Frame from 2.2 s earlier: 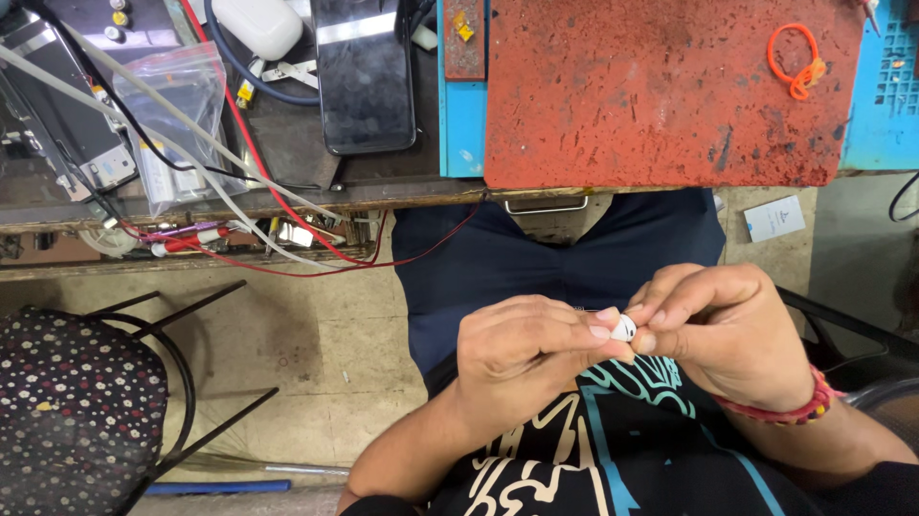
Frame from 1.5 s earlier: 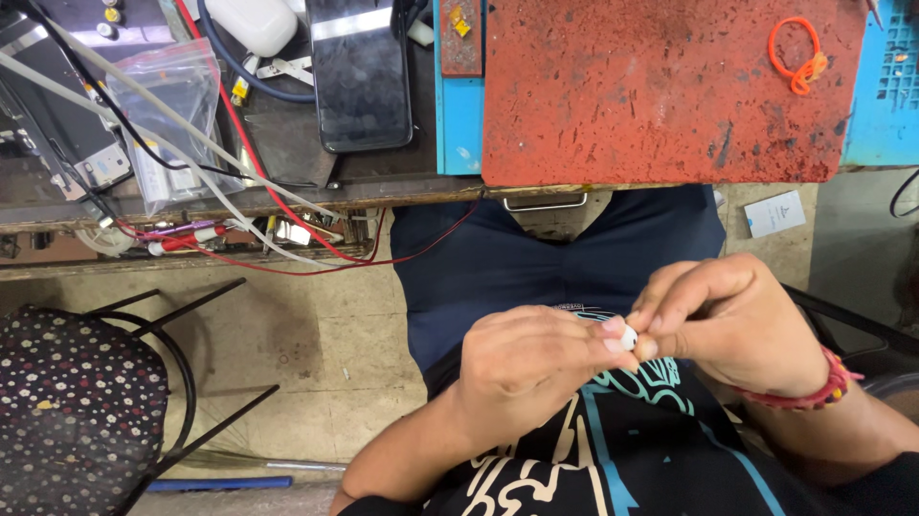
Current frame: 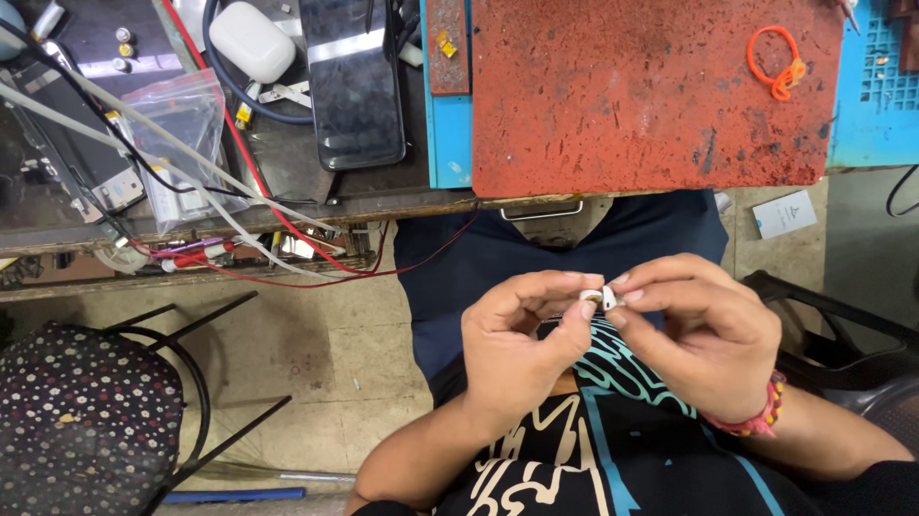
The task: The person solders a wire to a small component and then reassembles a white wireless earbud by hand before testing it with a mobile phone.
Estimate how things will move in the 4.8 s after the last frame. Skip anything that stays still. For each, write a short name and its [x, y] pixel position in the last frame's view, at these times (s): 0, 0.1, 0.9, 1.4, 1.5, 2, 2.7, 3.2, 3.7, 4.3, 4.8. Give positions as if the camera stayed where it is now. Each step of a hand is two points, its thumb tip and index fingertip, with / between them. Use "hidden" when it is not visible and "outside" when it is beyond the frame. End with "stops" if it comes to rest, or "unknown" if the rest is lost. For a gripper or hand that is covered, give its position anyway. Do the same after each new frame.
white wireless earbud: [599, 298] [602, 301] [664, 278] [703, 264] [705, 262] [729, 356] [650, 284] [615, 271] [605, 280] [603, 280] [603, 288]
white earbud charging case: [251, 42] [251, 42] [251, 42] [243, 31] [238, 26] [604, 270] [592, 287] [588, 300] [583, 292] [580, 289] [571, 289]
left hand: [583, 313]/[578, 282] [590, 312]/[577, 273] [332, 106]/[293, 37] [274, 75]/outside [267, 67]/outside [570, 325]/[594, 185] [575, 301]/[570, 189] [590, 346]/[564, 235] [582, 332]/[556, 215] [581, 327]/[554, 212] [537, 303]/[554, 199]
right hand: [622, 313]/[637, 293] [615, 318]/[625, 293] [678, 286]/[684, 268] [719, 270]/[723, 259] [722, 269]/[726, 258] [758, 349]/[765, 323] [669, 296]/[673, 279] [631, 272]/[632, 252] [620, 276]/[611, 253] [618, 277]/[613, 257] [641, 296]/[617, 272]

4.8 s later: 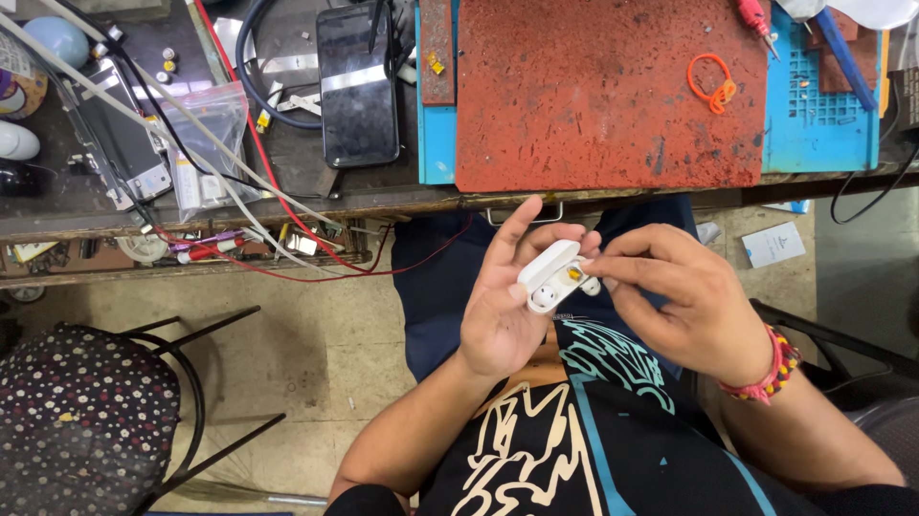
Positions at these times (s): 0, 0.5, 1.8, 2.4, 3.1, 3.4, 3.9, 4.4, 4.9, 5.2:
white wireless earbud: [582, 278] [575, 275] [529, 282] [368, 321] [394, 321] [413, 341] [423, 381] [521, 434] [408, 319] [404, 294]
white earbud charging case: [551, 277] [553, 271] [510, 282] [356, 326] [379, 328] [396, 343] [404, 385] [510, 436] [397, 339] [402, 321]
white charging cable: [198, 129] [198, 129] [198, 129] [198, 129] [250, 194] [265, 353] [436, 332] hidden outside outside
left hand: [519, 287]/[538, 199] [508, 262]/[548, 200] [513, 284]/[522, 218] [308, 318]/[339, 270] [343, 328]/[365, 266] [383, 347]/[402, 284] [369, 386]/[425, 302] [536, 457]/[555, 384] [357, 337]/[375, 269] [360, 324]/[361, 261]
right hand: [616, 286]/[592, 262] [597, 304]/[585, 284] [581, 274]/[576, 245] [437, 233]/[431, 205] [385, 216]/[395, 214] [457, 249]/[452, 245] [563, 242]/[553, 263] [425, 345]/[398, 304] [502, 303]/[480, 326] [482, 342]/[472, 350]

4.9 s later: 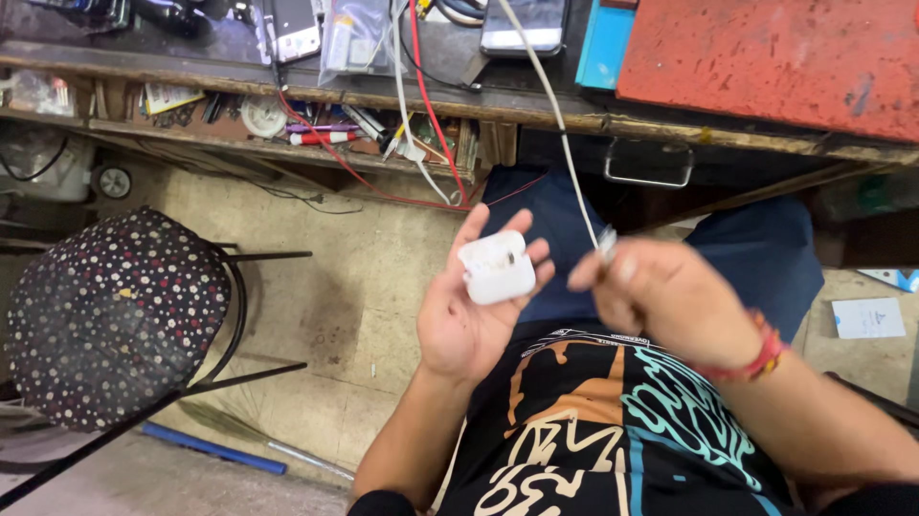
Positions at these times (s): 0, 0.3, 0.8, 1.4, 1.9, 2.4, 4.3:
white wireless earbud: [505, 258] [513, 229] [521, 237] [531, 229] [541, 227] [569, 227] [654, 88]
white earbud charging case: [497, 268] [511, 248] [518, 252] [528, 244] [536, 243] [562, 238] [636, 89]
white charging cable: [566, 146] [576, 156] [587, 158] [591, 148] [587, 131] [579, 127] [488, 58]
left hand: [457, 259]/[483, 206] [466, 245]/[478, 190] [477, 260]/[469, 195] [488, 249]/[484, 190] [496, 246]/[497, 195] [522, 241]/[522, 184] [694, 140]/[695, 108]
right hand: [612, 258]/[577, 281] [562, 310]/[546, 319] [564, 312]/[549, 328] [570, 308]/[554, 324] [567, 299]/[556, 315] [578, 300]/[563, 314] unknown

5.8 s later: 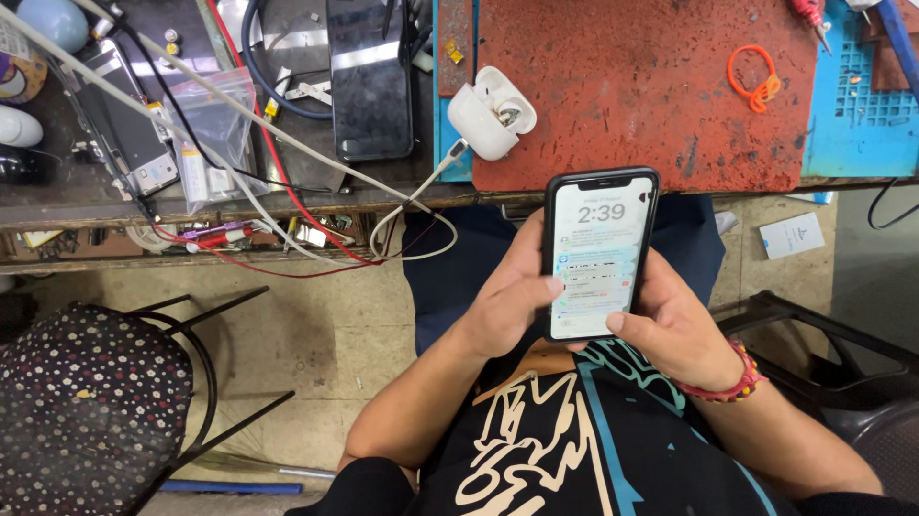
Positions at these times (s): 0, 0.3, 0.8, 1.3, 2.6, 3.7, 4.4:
smartphone in black case with lit screen: [599, 255] [609, 258] [607, 261] [606, 258] [597, 250] [604, 252] [668, 83]
left hand: [548, 273]/[572, 204] [562, 311]/[572, 200] [577, 290]/[575, 207] [585, 289]/[583, 218] [552, 281]/[566, 193] [567, 288]/[567, 186] [533, 177]/[463, 76]
right hand: [613, 315]/[600, 248] [618, 327]/[609, 247] [603, 317]/[600, 256] [635, 267]/[600, 251] [615, 278]/[592, 242] [656, 257]/[605, 230] [707, 99]/[726, 60]

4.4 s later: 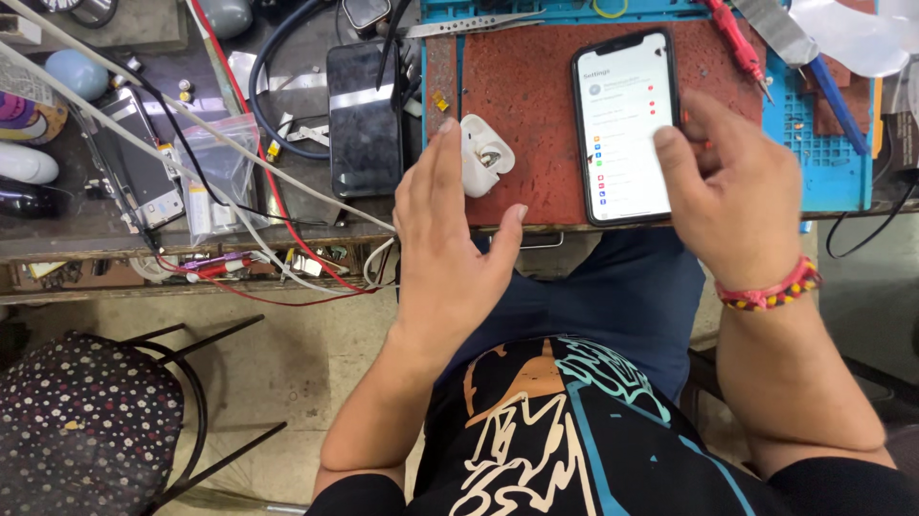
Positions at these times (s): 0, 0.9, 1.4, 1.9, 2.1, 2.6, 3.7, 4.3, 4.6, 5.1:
white wireless earbud: [490, 158] [493, 180] [515, 206] [535, 236] [541, 242] [547, 264] [548, 280] [556, 279] [555, 285] [561, 288]
white earbud charging case: [484, 155] [486, 176] [506, 197] [526, 223] [530, 228] [534, 256] [536, 275] [543, 271] [543, 274] [551, 275]
white charging cable: [273, 169] [273, 169] [283, 170] [290, 183] [286, 180] [291, 194] [282, 197] [291, 197] [297, 201] [300, 203]
left hand: [513, 211]/[446, 125] [504, 211]/[442, 128] [528, 236]/[462, 161] [548, 260]/[483, 199] [553, 265]/[483, 205] [547, 285]/[497, 254] [556, 298]/[522, 270] [553, 300]/[521, 266] [557, 302]/[515, 272] [563, 300]/[532, 279]
right hand: [665, 141]/[681, 107] [708, 151]/[696, 138] [706, 131]/[697, 123] [725, 135]/[706, 128] [655, 206]/[663, 197] [554, 290]/[559, 250] [565, 292]/[567, 272] [571, 300]/[564, 276] [564, 314]/[574, 275] [571, 304]/[570, 278]

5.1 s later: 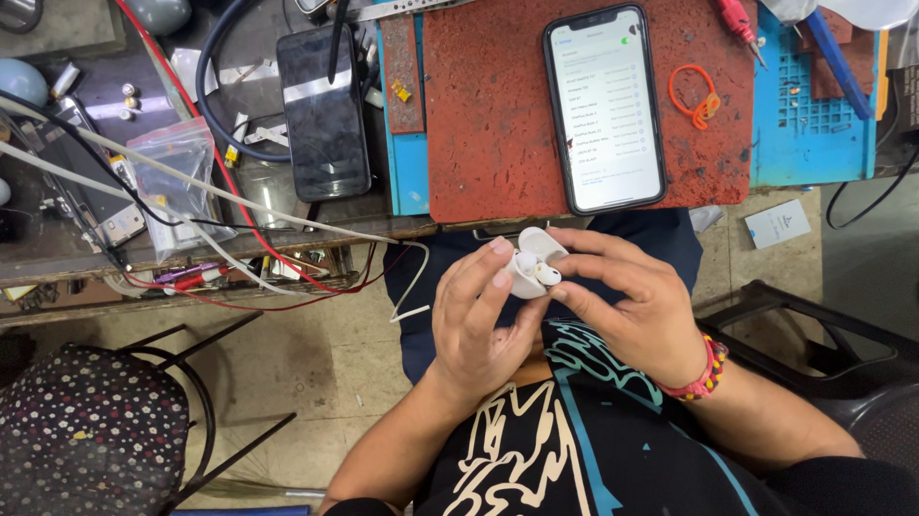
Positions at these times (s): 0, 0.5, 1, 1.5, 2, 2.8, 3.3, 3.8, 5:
white wireless earbud: [547, 274] [590, 262] [660, 259] [585, 306] [579, 314] [581, 306] [580, 302] [580, 299] [588, 316]
white earbud charging case: [533, 262] [530, 249] [445, 127] [440, 136] stops
left hand: [548, 287]/[507, 271] [548, 275]/[495, 250] [481, 161]/[396, 88] [575, 331]/[581, 293] [567, 330]/[570, 313] [571, 325]/[567, 307] [570, 322]/[565, 306] [558, 315]/[558, 299] [581, 334]/[581, 313]
right hand: [557, 290]/[555, 263] [590, 269]/[601, 249] [663, 263]/[669, 248] [599, 314]/[593, 292] [588, 328]/[587, 305] [593, 316]/[589, 292] [604, 306]/[596, 291] [600, 314]/[602, 291] [596, 320]/[601, 305]

